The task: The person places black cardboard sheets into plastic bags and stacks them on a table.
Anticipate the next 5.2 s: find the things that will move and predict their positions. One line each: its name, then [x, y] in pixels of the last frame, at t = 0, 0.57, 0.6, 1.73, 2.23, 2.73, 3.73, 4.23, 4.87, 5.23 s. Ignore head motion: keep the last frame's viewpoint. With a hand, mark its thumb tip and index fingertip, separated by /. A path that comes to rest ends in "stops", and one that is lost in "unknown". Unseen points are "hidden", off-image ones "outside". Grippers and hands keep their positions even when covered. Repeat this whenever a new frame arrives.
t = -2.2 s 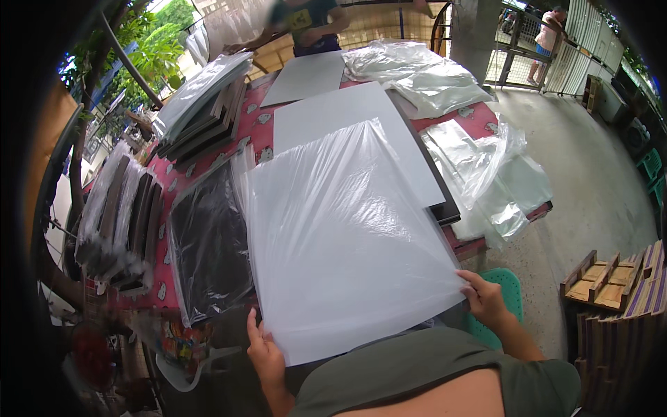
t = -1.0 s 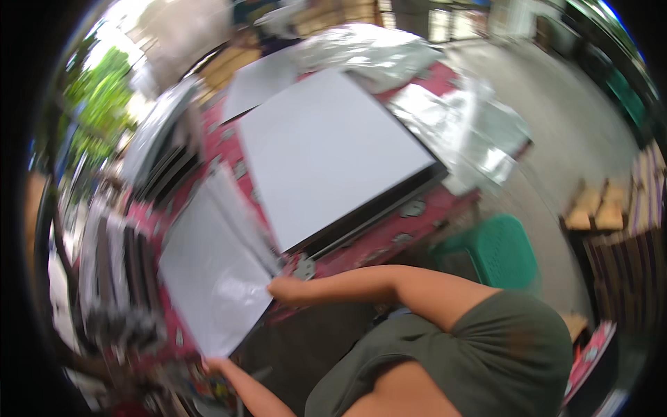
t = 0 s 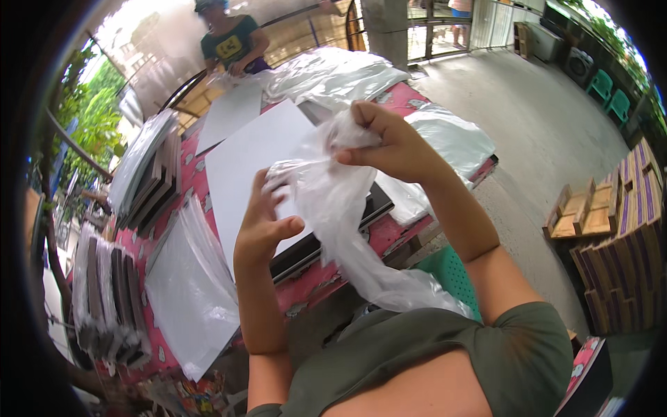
black-and-white cardboard sheet: [261, 167] [261, 167] [261, 167] [261, 167] [261, 167] [261, 167] [268, 184] [285, 230] [202, 117] [209, 110]
clear plastic bag: [339, 208] [310, 216] [310, 211] [344, 265] [362, 272] [356, 297] [301, 239] [325, 305] [172, 82] [192, 83]
left hand: [296, 190]/[296, 185] [223, 214]/[212, 202] [226, 212]/[216, 196] [232, 257]/[249, 260] [248, 341]/[260, 316] [258, 329]/[271, 314] [236, 271]/[235, 268] [245, 334]/[246, 328] [135, 180]/[137, 184] [155, 176]/[158, 177]
right hand: [335, 160]/[348, 139] [320, 165]/[326, 149] [318, 168]/[325, 151] [384, 273]/[377, 276] [395, 241]/[378, 244] [399, 214]/[402, 207] [367, 185]/[373, 180] [401, 249]/[394, 233] [299, 26]/[304, 23] [315, 58]/[319, 44]

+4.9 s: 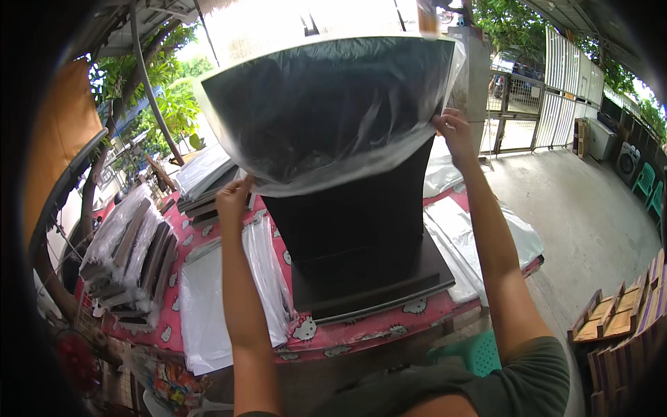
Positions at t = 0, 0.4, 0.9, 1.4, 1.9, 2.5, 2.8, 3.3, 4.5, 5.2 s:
black-and-white cardboard sheet: [344, 156] [351, 154] [365, 283] [339, 305] [311, 289] [241, 291] [236, 296] [293, 276] stops
clear plastic bag: [328, 115] [343, 125] [351, 235] [340, 301] [311, 286] [242, 290] [237, 295] [294, 274] stops
bundle of clear plastic bags: [464, 240] [464, 240] [464, 240] [464, 240] [464, 240] [464, 240] [464, 240] [481, 247] [493, 249] [486, 257]
left hand: [248, 176]/[245, 180] [269, 183]/[269, 184] [299, 304]/[275, 263] [282, 382]/[279, 373] [217, 357]/[217, 351] [167, 338]/[167, 333] [179, 349]/[180, 348] [367, 225]/[364, 214] [465, 243]/[459, 243] [468, 252]/[461, 251]
right hand: [435, 114]/[437, 111] [438, 145]/[441, 132] [431, 264]/[437, 220] [460, 358]/[457, 341] [389, 312]/[376, 296] [274, 337]/[278, 322] [385, 311]/[383, 302] [484, 262]/[490, 262] [519, 228]/[521, 223] [496, 232]/[492, 229]

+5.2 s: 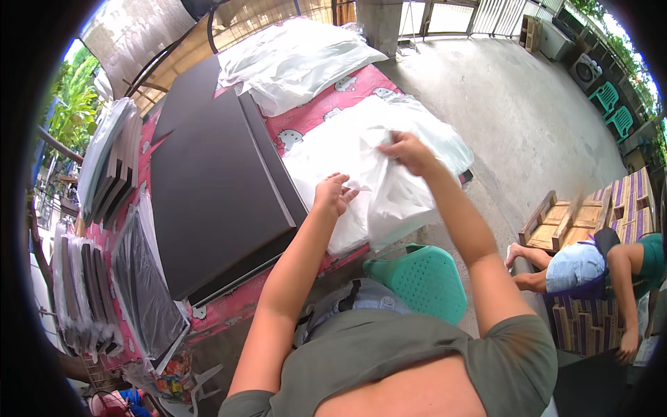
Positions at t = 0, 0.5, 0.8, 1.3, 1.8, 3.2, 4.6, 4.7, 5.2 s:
clear plastic bag: hidden hidden hidden hidden hidden [230, 289] [241, 351] [194, 353] [196, 367]
bundle of clear plastic bags: [375, 177] [397, 167] [380, 172] [335, 43] [385, 150] [360, 166] stops
left hand: [347, 175]/[341, 172] [350, 113]/[351, 111] [346, 99]/[343, 95] [243, 113]/[273, 115] [359, 210]/[347, 179] [128, 310]/[124, 308] [169, 357]/[177, 351] [143, 346]/[148, 343] [122, 338]/[122, 324]
right hand: [379, 146]/[376, 141] [368, 107]/[364, 86] [377, 113]/[365, 89] outside [393, 212]/[384, 209] [563, 181]/[559, 182] [280, 385]/[282, 368] [310, 372]/[310, 349] [306, 366]/[305, 351]

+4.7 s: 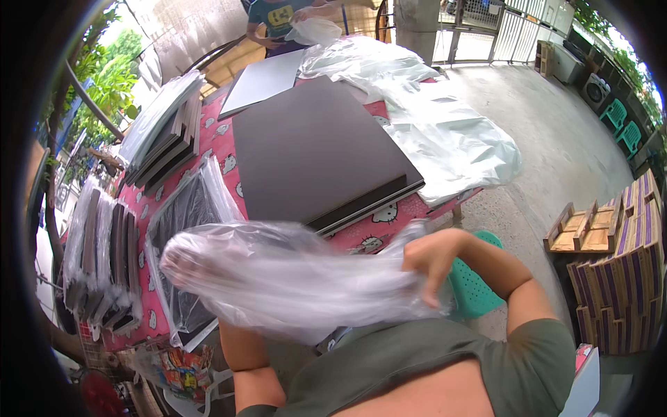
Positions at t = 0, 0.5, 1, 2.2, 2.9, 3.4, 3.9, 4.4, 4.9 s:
black-and-white cardboard sheet: [313, 151] [313, 151] [313, 151] [306, 153] [275, 100] [275, 57] [342, 196] [331, 232] [330, 210]
clear plastic bag: [302, 281] [311, 294] [341, 272] [325, 199] [271, 54] outside [305, 127] [321, 202] [319, 192]
left hand: [221, 277]/[234, 270] [186, 266]/[194, 247] [199, 275]/[211, 249] [256, 224]/[257, 231] [88, 220]/[96, 188] [181, 101]/[177, 113] [245, 184]/[233, 177] [262, 329]/[252, 312] [280, 312]/[256, 285]
right hand: [430, 294]/[425, 276] [431, 284]/[424, 275] [447, 261]/[428, 263] [400, 166]/[403, 164] [447, 10]/[439, 14] [364, 3]/outside [378, 112]/[380, 99] [452, 229]/[445, 217] [418, 223]/[422, 195]

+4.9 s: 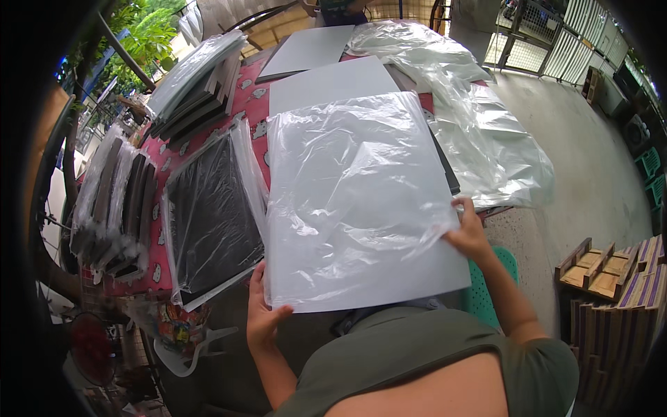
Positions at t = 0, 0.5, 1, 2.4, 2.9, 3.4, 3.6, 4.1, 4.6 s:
black-and-white cardboard sheet: [360, 203] [351, 191] [305, 201] [198, 231] [205, 231] [207, 219] stops
clear plastic bag: [354, 188] [345, 188] [298, 201] [197, 229] [206, 229] [207, 216] stops
clear plastic bag: hidden hidden hidden hidden hidden [486, 138] [431, 177] [405, 200] [368, 205]
left hand: [288, 296]/[269, 265] [270, 307]/[259, 299] [233, 273]/[225, 272] [183, 296]/[180, 292] [222, 274]/[207, 271] [338, 214]/[299, 177] [427, 208]/[427, 180] [368, 208]/[366, 199] [302, 218]/[284, 218]
right hand: [444, 231]/[454, 203] [466, 296]/[462, 263] [425, 277]/[419, 258] [269, 266]/[268, 259] [485, 165]/[491, 159] [487, 137]/[484, 135] [432, 217]/[420, 209] [421, 194]/[414, 182] [450, 181]/[437, 172]

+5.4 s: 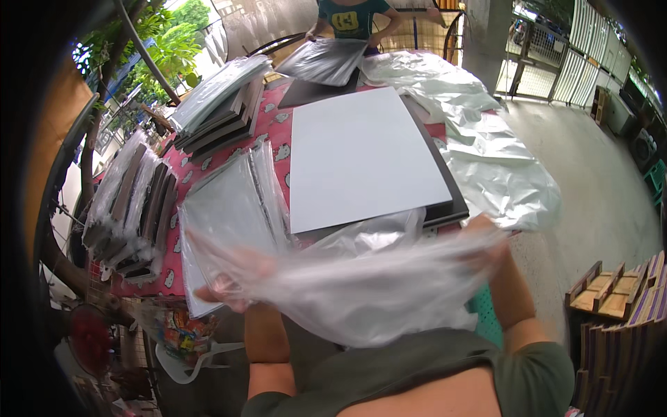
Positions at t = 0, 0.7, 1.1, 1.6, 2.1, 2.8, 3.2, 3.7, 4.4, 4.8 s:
black-and-white cardboard sheet: [360, 158] [360, 158] [360, 158] [360, 158] [374, 174] [316, 69] [313, 68] [351, 186] [362, 227] [374, 221]
clear plastic bag: [354, 281] [362, 277] [370, 252] [382, 219] [382, 235] outside [299, 32] [335, 124] [356, 207] [368, 206]
left hand: [210, 283]/[222, 263] [290, 298]/[303, 287] [244, 278]/[262, 265] [290, 230]/[295, 223] [303, 252]/[298, 244] [146, 87]/[152, 79] [225, 89]/[219, 94] [262, 214]/[252, 205] [299, 301]/[284, 288] [295, 273]/[286, 258]
right hand: [468, 270]/[449, 269] [461, 243]/[454, 230] [465, 245]/[450, 242] [460, 199]/[459, 188] [460, 214]/[461, 213] [497, 12]/[481, 16] [419, 31]/[419, 19] [443, 161]/[440, 152] [476, 289]/[468, 272] [486, 287]/[474, 274]

